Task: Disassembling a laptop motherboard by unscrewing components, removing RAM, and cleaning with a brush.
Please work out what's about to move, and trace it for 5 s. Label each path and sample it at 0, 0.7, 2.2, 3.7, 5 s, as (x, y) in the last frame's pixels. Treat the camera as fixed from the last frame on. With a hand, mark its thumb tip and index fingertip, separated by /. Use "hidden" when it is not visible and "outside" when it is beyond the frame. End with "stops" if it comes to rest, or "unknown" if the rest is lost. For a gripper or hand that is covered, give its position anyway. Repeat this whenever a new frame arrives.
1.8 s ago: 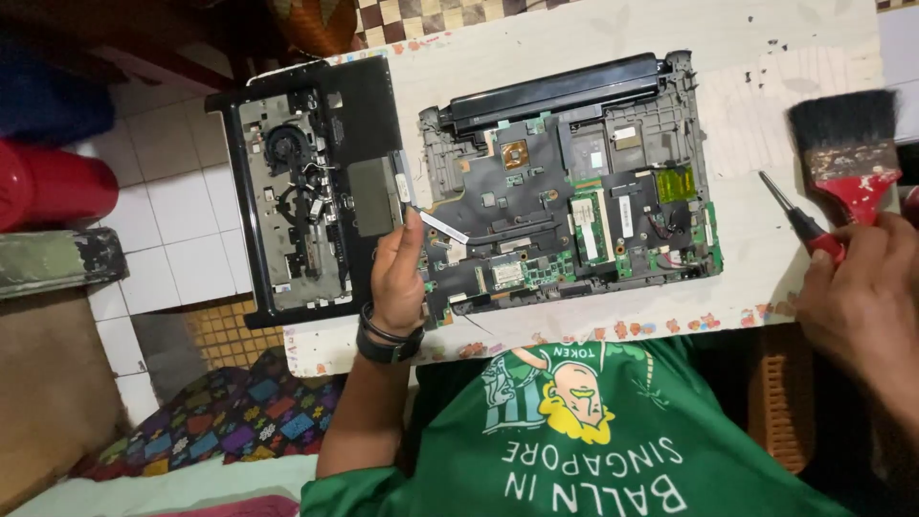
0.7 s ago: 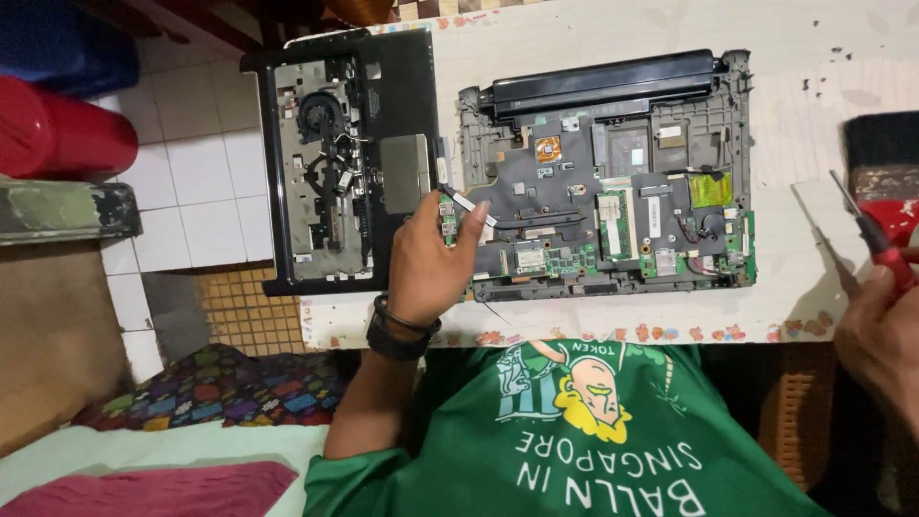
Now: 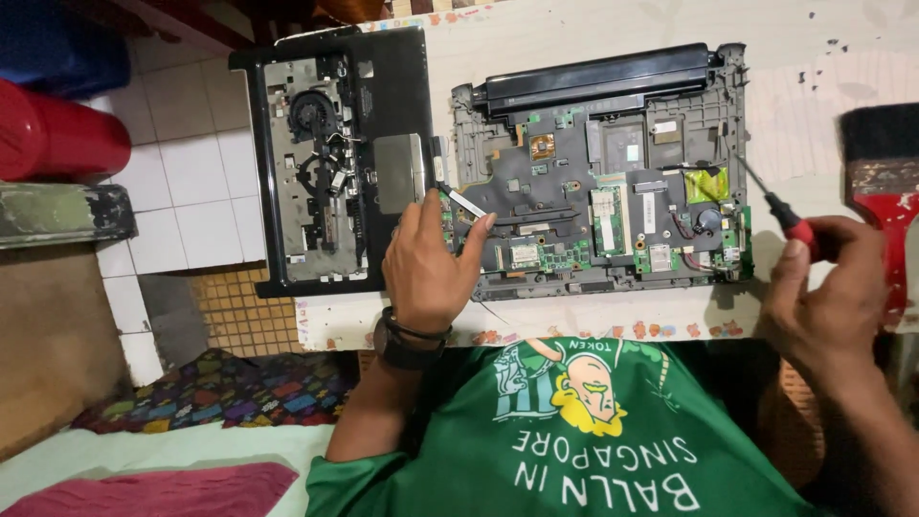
red and black screwdriver: (784, 215) (747, 214) (714, 231) (701, 236) (680, 237)
left hand: (489, 220)/(433, 191) (494, 217)/(433, 186) (597, 258)/(588, 193) stops
right hand: (797, 244)/(819, 229) (764, 242)/(779, 225) (713, 243)/(730, 211) (712, 246)/(720, 213) (682, 251)/(699, 226)

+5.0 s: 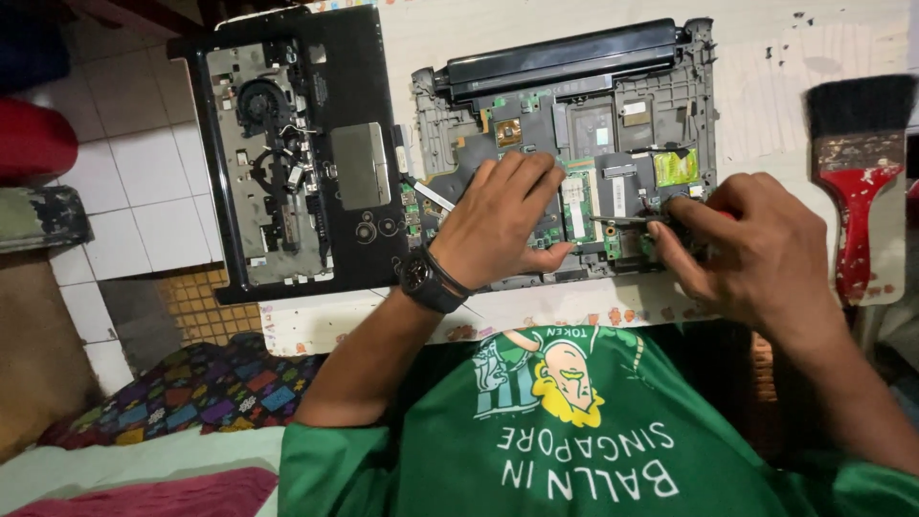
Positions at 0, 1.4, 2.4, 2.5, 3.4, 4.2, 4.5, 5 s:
red and black screwdriver: (655, 220) (649, 211) (650, 181) (649, 180) (628, 179) (639, 223) stops
right hand: (657, 234)/(674, 208) (653, 218)/(667, 197) (652, 190)/(675, 181) (651, 189)/(670, 175) (632, 192)/(614, 175) (654, 236)/(628, 217) (655, 238)/(628, 217) (643, 234)/(626, 218)

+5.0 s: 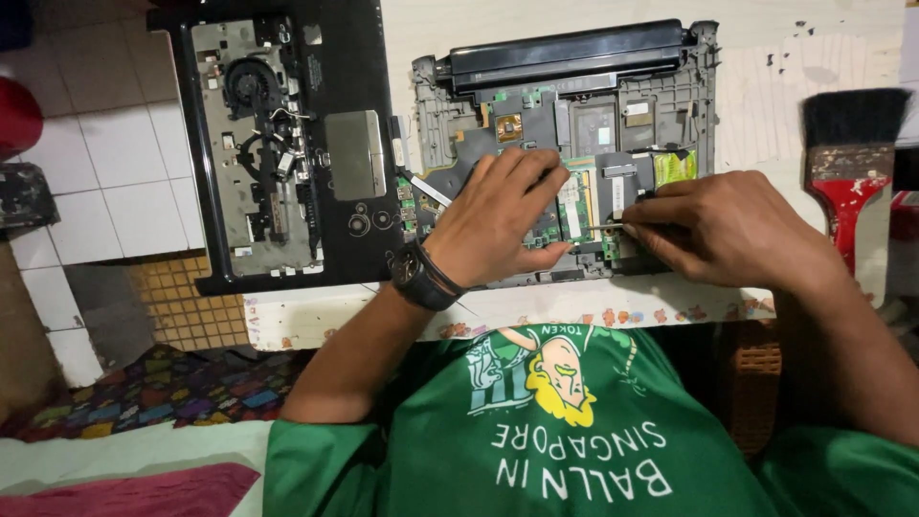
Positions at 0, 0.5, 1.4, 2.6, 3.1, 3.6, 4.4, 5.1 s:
red and black screwdriver: (635, 225) (641, 222) (671, 202) (884, 191) (868, 191) hidden hidden (772, 327)
red-handled paintbrush: (849, 177) (849, 177) (849, 177) (846, 177) (869, 156) (620, 230) (763, 191) (700, 294)
green RAM module: (573, 205) (567, 206) (563, 207) (559, 210) (498, 131) (513, 172) (537, 190) (569, 224)
left hand: (566, 245)/(564, 177) (569, 248)/(563, 174) (564, 247)/(558, 170) (570, 255)/(552, 170) (447, 144)/(519, 117) (482, 200)/(546, 156) (508, 229)/(549, 176) (576, 292)/(566, 196)
right hand: (640, 236)/(623, 219) (647, 237)/(627, 217) (656, 220)/(658, 188) (816, 202)/(881, 184) (834, 208)/(869, 173) (649, 275)/(632, 220) (749, 241)/(766, 215) (738, 319)/(707, 262)

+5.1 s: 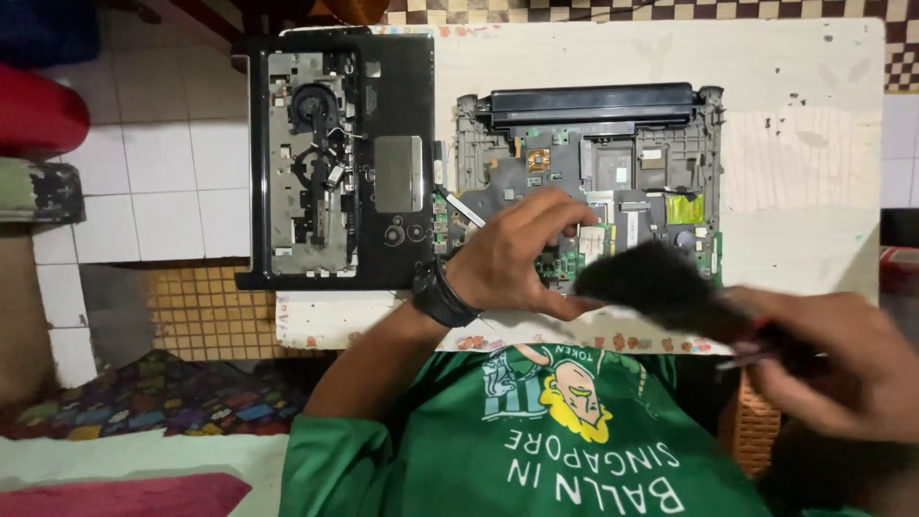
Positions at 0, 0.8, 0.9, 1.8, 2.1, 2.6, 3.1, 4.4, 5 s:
red-handled paintbrush: (711, 316) (683, 295) (692, 254) (735, 231) (741, 243) (752, 218) (686, 302) (674, 261) (672, 259)
green RAM module: (593, 247) (590, 248) (595, 267) (594, 259) (595, 261) (601, 261) (579, 224) (573, 214) (577, 215)
left hand: (597, 309)/(592, 221) (600, 306)/(595, 226) (601, 306)/(593, 225) (601, 300)/(593, 219) (602, 305)/(594, 223) (605, 310)/(595, 221) (552, 242)/(591, 206) (552, 230)/(577, 204) (560, 228)/(578, 209)
right hand: (745, 344)/(716, 291) (726, 331)/(702, 282) (736, 300)/(722, 263) (750, 292)/(746, 256) (758, 316)/(751, 261) (765, 282)/(763, 236) (715, 319)/(716, 277) (712, 318)/(708, 260) (702, 306)/(687, 262)

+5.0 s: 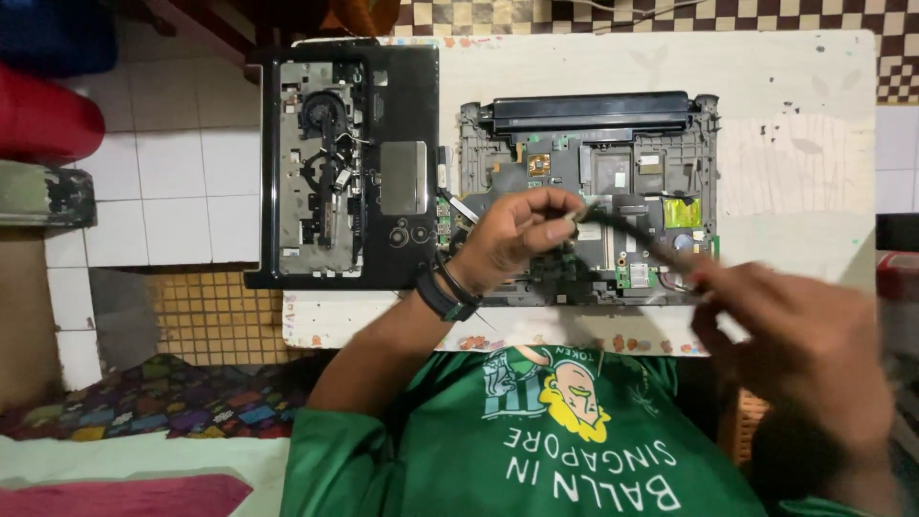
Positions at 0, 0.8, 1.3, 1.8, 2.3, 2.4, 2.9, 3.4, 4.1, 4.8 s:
red and black screwdriver: hidden hidden (780, 256) (776, 242) hidden hidden hidden hidden (790, 273) (783, 275)
red-handled paintbrush: (669, 257) (673, 277) (733, 212) (734, 207) (714, 213) (713, 214) (774, 213) (777, 225) (780, 239) (773, 242)
green RAM module: (577, 215) (579, 228) (585, 236) (414, 205) (334, 213) (335, 214) (349, 208) (336, 216) stops
left hand: (561, 229)/(579, 211) (559, 236)/(583, 217) (570, 280)/(580, 202) (444, 245)/(391, 174) (370, 219)/(304, 211) (371, 220)/(304, 212) (390, 219)/(316, 194) (488, 267)/(430, 207) (533, 292)/(506, 204) (527, 290)/(515, 223)
right hand: (700, 306)/(685, 262) (729, 326)/(704, 276) (742, 255)/(752, 209) (744, 246)/(756, 209) (733, 242)/(734, 204) (731, 244)/(731, 207) (780, 235)/(790, 210) unknown

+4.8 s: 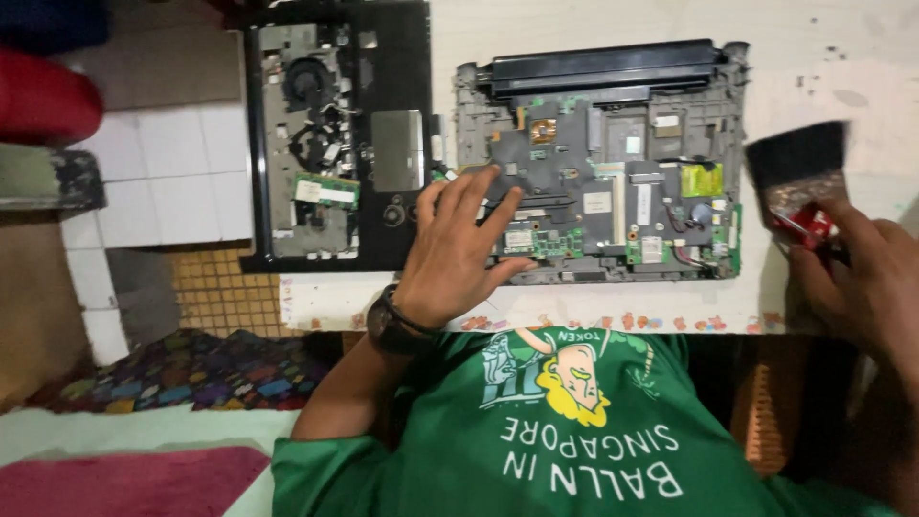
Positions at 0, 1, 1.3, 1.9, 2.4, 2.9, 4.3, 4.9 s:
red and black screwdriver: (816, 238) (763, 213) (772, 202) (802, 207) (790, 205) (749, 225) (657, 181) (660, 186)
red-handled paintbrush: (807, 203) (819, 183) stops
left hand: (531, 263)/(517, 191) (529, 265)/(515, 153) (529, 265)/(523, 153) (553, 269)/(541, 155) (554, 279)/(529, 153) (566, 230)/(546, 119) (590, 211)/(602, 206) (574, 213)/(599, 202)
right hand: (801, 251)/(819, 200) (734, 197)/(729, 185) (736, 185)/(727, 188) (770, 190)/(764, 187) (770, 190)/(771, 177) (740, 215)/(714, 201) (625, 186)/(631, 189) (633, 189)/(637, 188)

